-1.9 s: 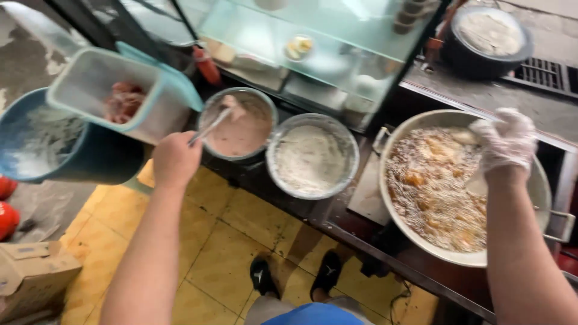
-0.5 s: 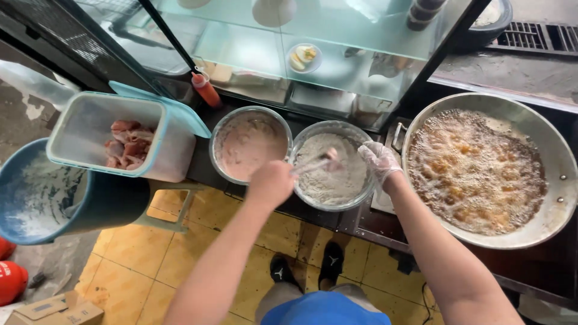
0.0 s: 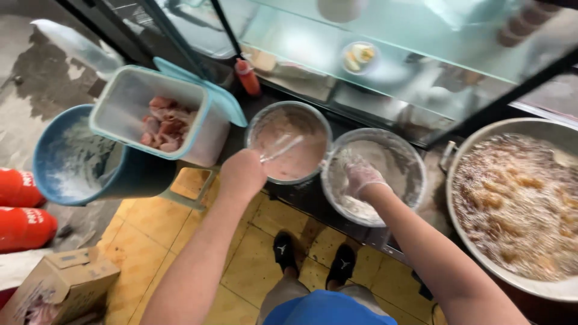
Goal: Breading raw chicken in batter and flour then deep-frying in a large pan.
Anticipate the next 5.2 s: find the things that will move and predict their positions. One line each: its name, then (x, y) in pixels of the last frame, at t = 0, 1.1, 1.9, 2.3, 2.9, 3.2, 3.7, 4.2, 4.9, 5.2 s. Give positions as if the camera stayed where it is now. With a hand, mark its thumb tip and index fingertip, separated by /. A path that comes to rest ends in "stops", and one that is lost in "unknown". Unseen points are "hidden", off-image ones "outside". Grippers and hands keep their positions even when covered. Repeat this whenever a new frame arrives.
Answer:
left hand: (266, 164)/(262, 165) (271, 146)/(268, 147) (268, 160)/(263, 157) (267, 169)/(261, 165) (264, 163)/(261, 159) (262, 161)/(260, 155) (260, 160)/(257, 156) stops
right hand: (344, 186)/(345, 161) (343, 175)/(342, 170) (389, 164)/(387, 152) (346, 186)/(331, 174) (363, 179)/(372, 162) (362, 172)/(372, 160) (383, 163)/(384, 163) (366, 183)/(373, 165) (379, 154)/(371, 137) (373, 173)/(365, 161)

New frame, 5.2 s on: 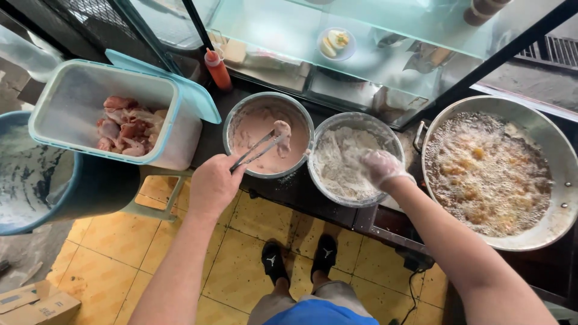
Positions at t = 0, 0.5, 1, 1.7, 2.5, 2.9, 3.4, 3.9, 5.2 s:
metal tongs: (255, 151) (254, 149) (255, 149) (254, 147) (253, 136) (254, 133) (256, 133) (241, 123) (242, 131)
battered chicken piece: hidden hidden hidden hidden (381, 146) (385, 149) (377, 156) (428, 156) hidden
long battered chicken piece: (283, 136) (281, 136) (281, 132) (281, 131) (279, 126) (279, 123) (281, 122) (267, 108) (266, 109)
left hand: (244, 166)/(240, 161) (243, 165)/(238, 159) (244, 163)/(239, 160) (245, 162)/(241, 157) (242, 149)/(238, 142) (241, 148)/(237, 140) (243, 147)/(239, 140) (232, 141)/(224, 133) (238, 153)/(227, 146)
right hand: (358, 164)/(348, 153) (324, 164)/(333, 168) (350, 148)/(354, 139) (364, 176)/(353, 171) (375, 145)/(379, 143) (378, 147)/(383, 147) (365, 163)/(377, 161) (432, 154)/(444, 147) outside

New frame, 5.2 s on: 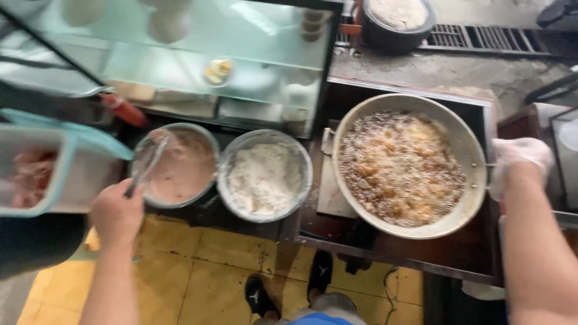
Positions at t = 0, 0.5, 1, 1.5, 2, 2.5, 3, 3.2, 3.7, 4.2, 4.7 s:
metal tongs: (146, 165) (159, 172) (158, 180) (163, 180) (179, 182) (170, 179) (265, 171) (215, 170) (184, 180) (193, 174) (199, 165)
long battered chicken piece: (164, 142) (175, 152) (171, 161) (172, 161) (183, 165) (184, 155) (280, 174) (272, 170) stops
left hand: (143, 186)/(133, 181) (151, 190)/(144, 185) (154, 198)/(150, 200) (162, 203)/(158, 204) (175, 203)/(170, 205) (168, 202)/(162, 201) (248, 179)/(250, 181) (207, 183)/(203, 185) (175, 183)/(176, 184) (178, 180)/(183, 181) (193, 178)/(197, 180)
right hand: (487, 141)/(495, 144) (331, 131)/(332, 124) (276, 157)/(275, 143) (284, 151)/(284, 148) (279, 162)/(278, 155) (293, 164)/(288, 155) (307, 166)/(305, 157) (282, 184)/(282, 168) (267, 191)/(259, 179) (266, 193)/(263, 187) (266, 194)/(258, 182)

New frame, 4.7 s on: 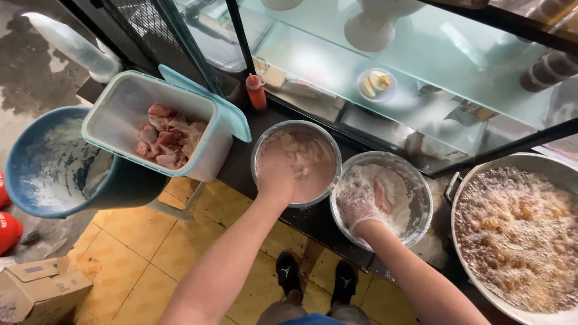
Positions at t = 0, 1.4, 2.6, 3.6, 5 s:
metal tongs: (296, 163) (271, 161) (276, 157) (274, 156) (269, 152)
small battered chicken piece: hidden (285, 144) (291, 140) (289, 139) (284, 132)
left hand: (288, 175)/(289, 177) (259, 175)/(251, 178) (263, 170)/(257, 171) (260, 169)/(253, 168) (256, 165)/(251, 162)
right hand: (348, 210)/(340, 193) (359, 220)/(362, 205) (363, 183)/(358, 189) (365, 189)/(364, 192) (354, 191)/(362, 191)

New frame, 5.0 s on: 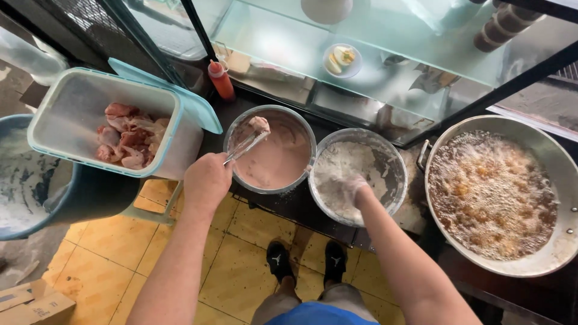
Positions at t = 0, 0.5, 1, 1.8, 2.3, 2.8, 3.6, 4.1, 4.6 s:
right hand: (336, 176)/(344, 175) (362, 197)/(348, 190) (339, 174)/(350, 167) (345, 181)/(348, 174) (344, 185)/(355, 173) (360, 178)/(359, 159) (359, 166)/(354, 159) (352, 169)/(356, 173) (347, 170)/(351, 163)

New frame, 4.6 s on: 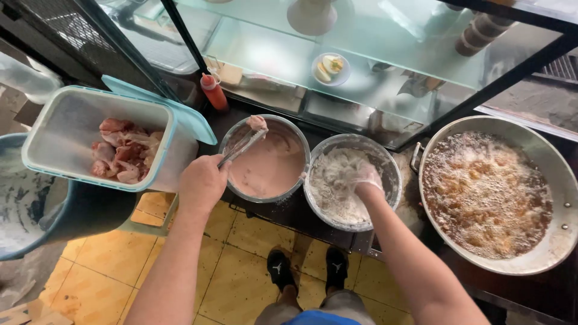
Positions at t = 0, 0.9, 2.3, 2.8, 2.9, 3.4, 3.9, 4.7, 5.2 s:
metal tongs: (241, 146) (246, 153) (238, 153) (240, 155) (240, 154) (243, 154) (239, 158) (235, 166) (241, 169)
long battered chicken piece: (344, 171) (342, 176) (344, 176) (368, 159) (365, 162) (358, 166) (357, 166) (448, 211) (444, 177)
small battered chicken piece: (256, 124) (261, 128) (252, 131) (256, 132) (257, 132) (261, 133) (257, 136) (250, 139) (256, 142)
left hand: (229, 163)/(222, 158) (236, 170)/(229, 165) (226, 171)/(222, 168) (227, 170)/(222, 165) (227, 170)/(222, 164) (229, 169)/(225, 165) (227, 174)/(220, 168) (226, 183)/(217, 180) (232, 186)/(224, 183)
right hand: (343, 173)/(347, 166) (361, 185)/(347, 180) (337, 179)/(341, 177) (361, 164)/(361, 153) (362, 162)/(363, 151) (356, 164)/(363, 154) (349, 166)/(360, 158) (447, 206)/(443, 203) (437, 177)/(440, 168)

